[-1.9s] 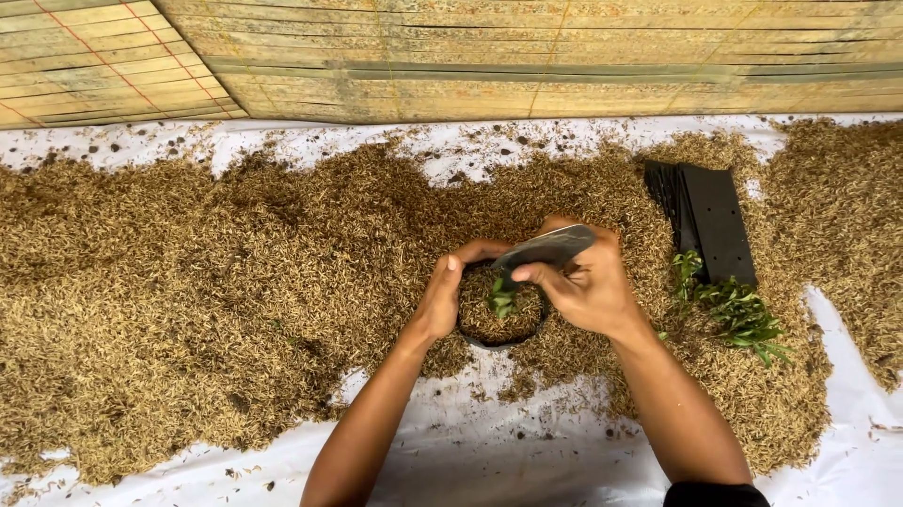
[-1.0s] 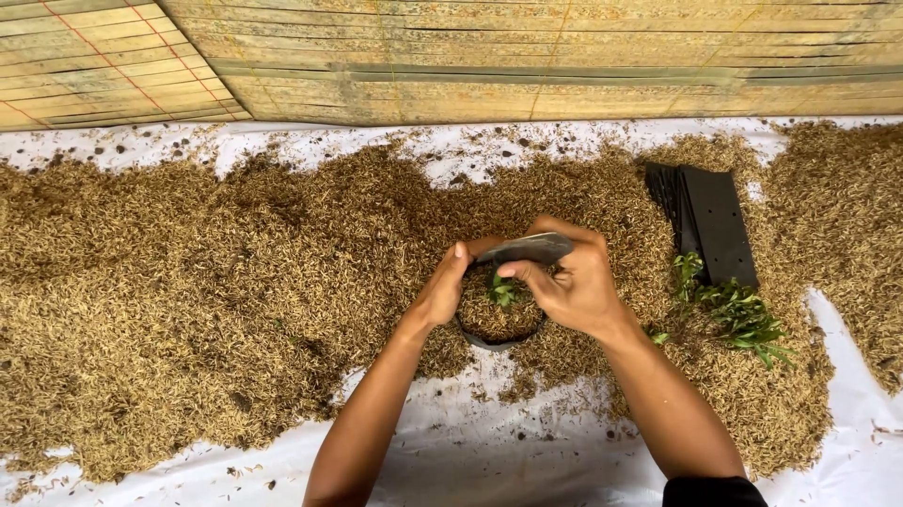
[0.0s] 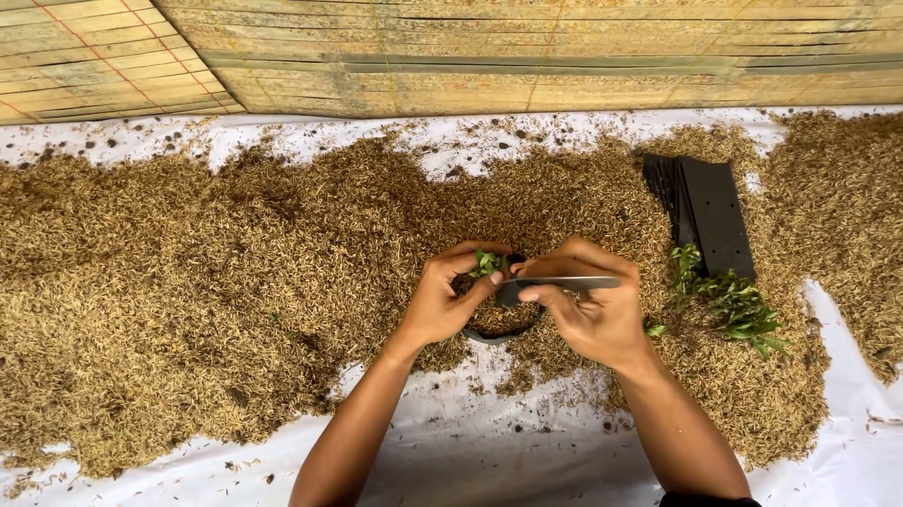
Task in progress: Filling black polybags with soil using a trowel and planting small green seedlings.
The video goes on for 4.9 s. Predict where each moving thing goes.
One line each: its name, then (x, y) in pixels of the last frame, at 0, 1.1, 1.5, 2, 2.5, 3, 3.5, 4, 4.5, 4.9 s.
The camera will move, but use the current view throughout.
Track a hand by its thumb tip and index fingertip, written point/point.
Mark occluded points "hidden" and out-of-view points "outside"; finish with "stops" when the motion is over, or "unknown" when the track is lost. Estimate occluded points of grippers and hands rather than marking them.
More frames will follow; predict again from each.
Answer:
black garden trowel: (550, 284) (502, 286) (526, 277) (536, 260) (538, 239) (496, 235) (481, 263) (489, 248) (519, 236) (505, 253)
left hand: (499, 278)/(510, 261) (444, 273)/(509, 245) (443, 263)/(508, 243) (449, 262)/(512, 248) (444, 262)/(512, 247) (435, 251)/(508, 235) (436, 256)/(510, 243) (434, 252)/(507, 245) (442, 246)/(516, 244) (443, 251)/(518, 249)
right hand: (522, 279)/(523, 280) (482, 295)/(484, 296) (503, 290)/(505, 286) (511, 273)/(512, 270) (514, 251)/(514, 247) (477, 259)/(473, 252) (460, 284)/(458, 281) (473, 263)/(476, 261) (500, 254)/(500, 251) (486, 269)/(488, 266)

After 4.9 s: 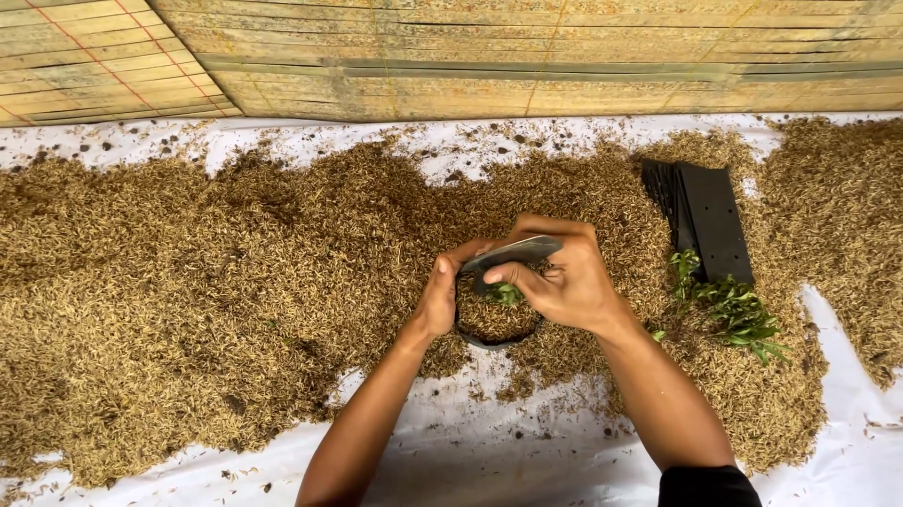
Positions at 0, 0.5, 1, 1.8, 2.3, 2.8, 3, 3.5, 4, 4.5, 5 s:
black garden trowel: (509, 255) (502, 248) (533, 229) (572, 255) (562, 258) (551, 301) (528, 294) (505, 305) (532, 309) (556, 282) (547, 267)
left hand: (446, 253)/(521, 250) (443, 239)/(509, 248) (482, 225)/(532, 244) (427, 236)/(522, 238) (435, 271)/(513, 242) (433, 304)/(477, 245) (433, 304)/(478, 246) (439, 305)/(482, 247) (439, 298)/(485, 243) (445, 277)/(511, 247) (449, 273)/(516, 249)
right hand: (490, 272)/(492, 268) (484, 259)/(484, 258) (507, 248)/(505, 242) (541, 270)/(541, 261) (536, 268)/(537, 264) (519, 302)/(524, 303) (500, 298)/(504, 299) (484, 308)/(483, 307) (513, 309)/(514, 310) (530, 289)/(533, 288) (520, 274)/(524, 272)

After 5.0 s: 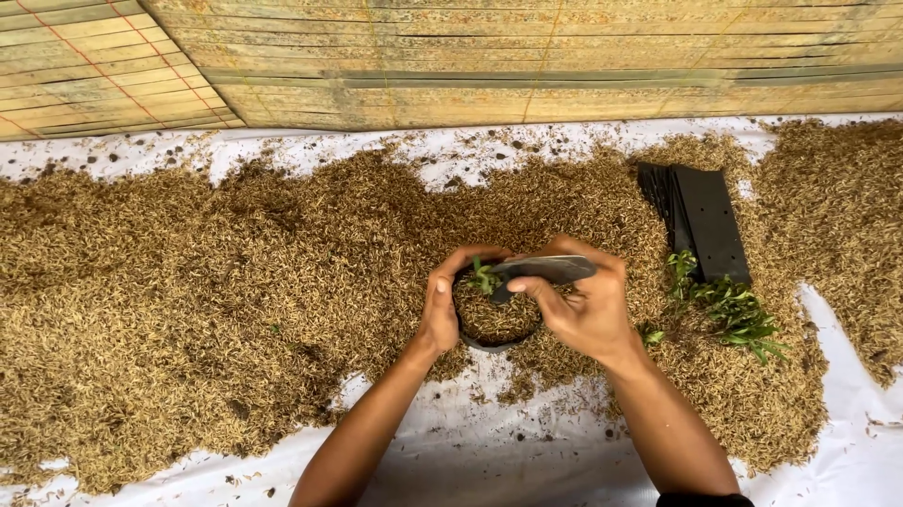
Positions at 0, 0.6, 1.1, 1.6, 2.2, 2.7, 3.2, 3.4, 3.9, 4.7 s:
filled black polybag with green seedling: (497, 306) (495, 303) (496, 303) (496, 306) (505, 306) (518, 271) (537, 206) (525, 155) (480, 115) (482, 112)
black garden trowel: (540, 270) (557, 302) (626, 213) (538, 262) (544, 247) stops
left hand: (444, 278)/(511, 253) (440, 276)/(508, 249) (486, 334)/(476, 253) (530, 356)/(459, 257) (532, 346)/(468, 260) (545, 318)/(479, 223) (550, 290)/(469, 167) (539, 266)/(466, 175) (541, 277)/(484, 189) (544, 281)/(495, 190)
right hand: (513, 277)/(517, 275) (527, 306)/(530, 303) (593, 233)/(587, 226) (550, 272)/(545, 250) (535, 344)/(510, 252) (503, 347)/(521, 217) (509, 272)/(541, 158) (498, 212)/(532, 106) (472, 157)/(496, 82) (465, 149)/(494, 72)

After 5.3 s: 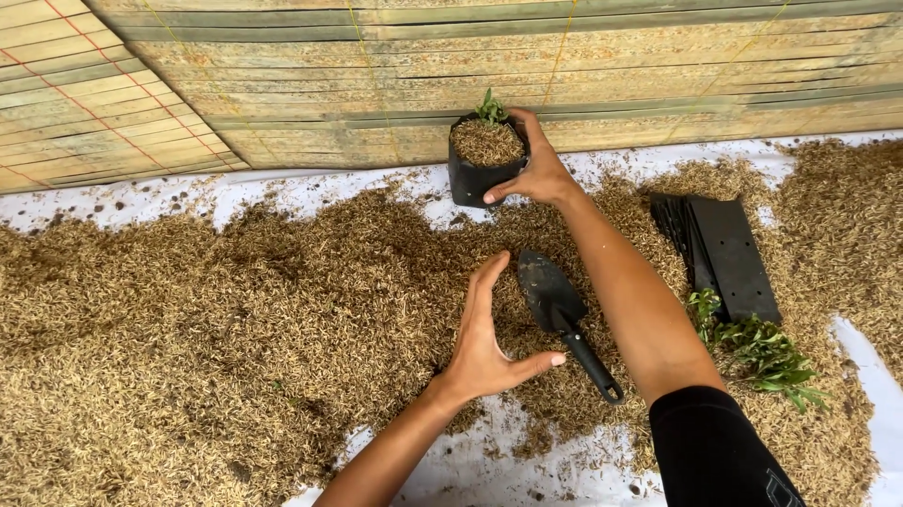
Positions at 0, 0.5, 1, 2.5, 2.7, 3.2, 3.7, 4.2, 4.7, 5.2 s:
empty black polybag: (732, 259) (732, 259) (732, 259) (716, 224) (706, 221) (535, 273) (493, 293) (497, 315) (508, 332) (515, 347)
left hand: (564, 354)/(511, 253) (551, 335)/(518, 266) (528, 326)/(519, 280) (534, 340)/(513, 300) (531, 337)/(515, 299) (571, 331)/(508, 248) (519, 318)/(491, 274) (521, 352)/(491, 282) (539, 377)/(515, 307) (539, 371)/(515, 316)
right hand: (480, 197)/(503, 110) (536, 226)/(550, 162) (551, 325)/(542, 293) (739, 250)/(734, 252) (747, 238)/(748, 221) (560, 305)/(562, 299) (526, 335)/(525, 318) (543, 413)/(524, 334) (531, 351)/(534, 340) (544, 362)/(540, 349)

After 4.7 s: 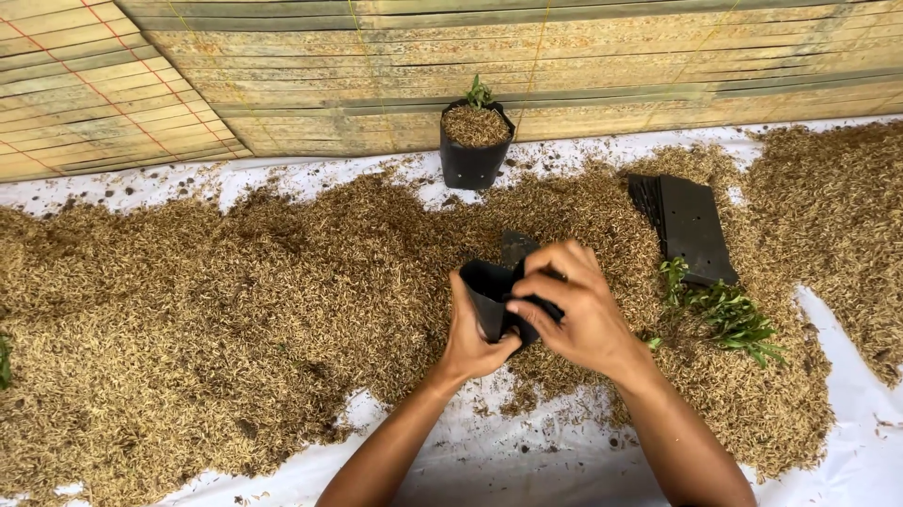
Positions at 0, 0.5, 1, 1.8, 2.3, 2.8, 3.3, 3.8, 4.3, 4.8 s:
black garden trowel: (519, 249) (519, 249) (553, 286) (500, 344) (514, 314) (552, 337) (544, 344) (544, 287) (584, 223) (517, 235)
empty black polybag: (492, 299) (498, 311) (487, 293) (452, 280) (434, 274) (441, 279) (467, 289) (465, 286) (496, 296) (493, 291)
left hand: (520, 337)/(497, 272) (520, 331)/(497, 280) (495, 322)/(480, 269) (470, 308)/(464, 275) (459, 306)/(462, 288) (465, 309)/(448, 273) (480, 322)/(463, 278) (477, 320)/(468, 273) (513, 319)/(487, 271) (505, 316)/(474, 250)
right hand: (510, 308)/(513, 299) (521, 316)/(518, 303) (582, 316)/(578, 293) (551, 357)/(518, 333) (573, 331)/(545, 309) (612, 346)/(605, 351) (602, 341)/(593, 348) (603, 297)/(577, 285) (638, 230)/(638, 214) (556, 251)/(549, 245)

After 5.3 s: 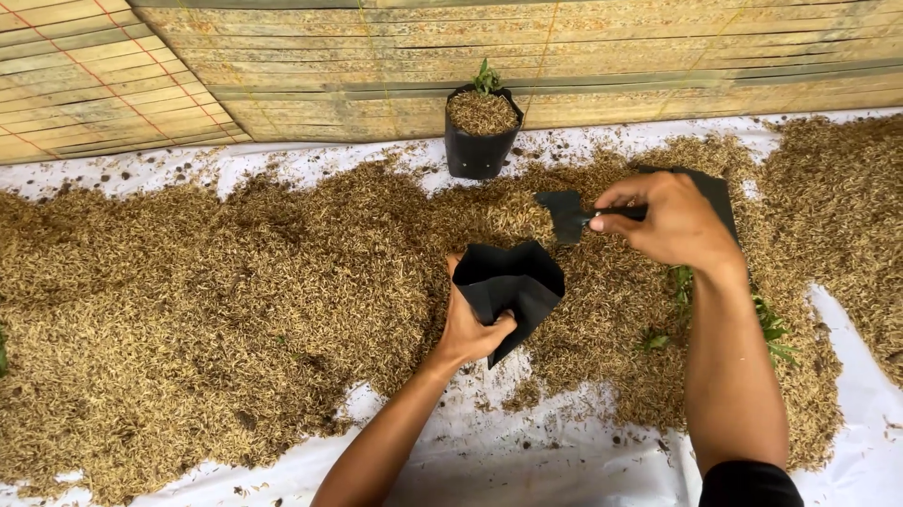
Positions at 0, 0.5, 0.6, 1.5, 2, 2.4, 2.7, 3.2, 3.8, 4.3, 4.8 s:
black garden trowel: (562, 217) (566, 245) (555, 250) (532, 228) (500, 235) (509, 223) (553, 214) (551, 249) (563, 265) (565, 206) (525, 214)
empty black polybag: (509, 289) (511, 295) (513, 297) (507, 295) (507, 294) (511, 299) (512, 296) (514, 302) (540, 313) (535, 311) (516, 300)
left hand: (516, 313)/(492, 249) (519, 309)/(496, 256) (522, 312)/(499, 260) (513, 319)/(476, 252) (512, 319)/(474, 252) (520, 319)/(493, 258) (521, 323)/(501, 265) (516, 315)/(493, 264) (535, 345)/(524, 286) (536, 339)/(526, 283) (517, 324)/(499, 265)
right hand: (610, 223)/(599, 211) (625, 226)/(609, 218) (606, 231)/(602, 224) (570, 221)/(572, 209) (541, 235)/(538, 233) (557, 226)/(544, 222) (608, 212)/(598, 204) (617, 234)/(600, 219) (594, 268)/(585, 265) (613, 206)/(611, 194) (560, 207)/(555, 203)

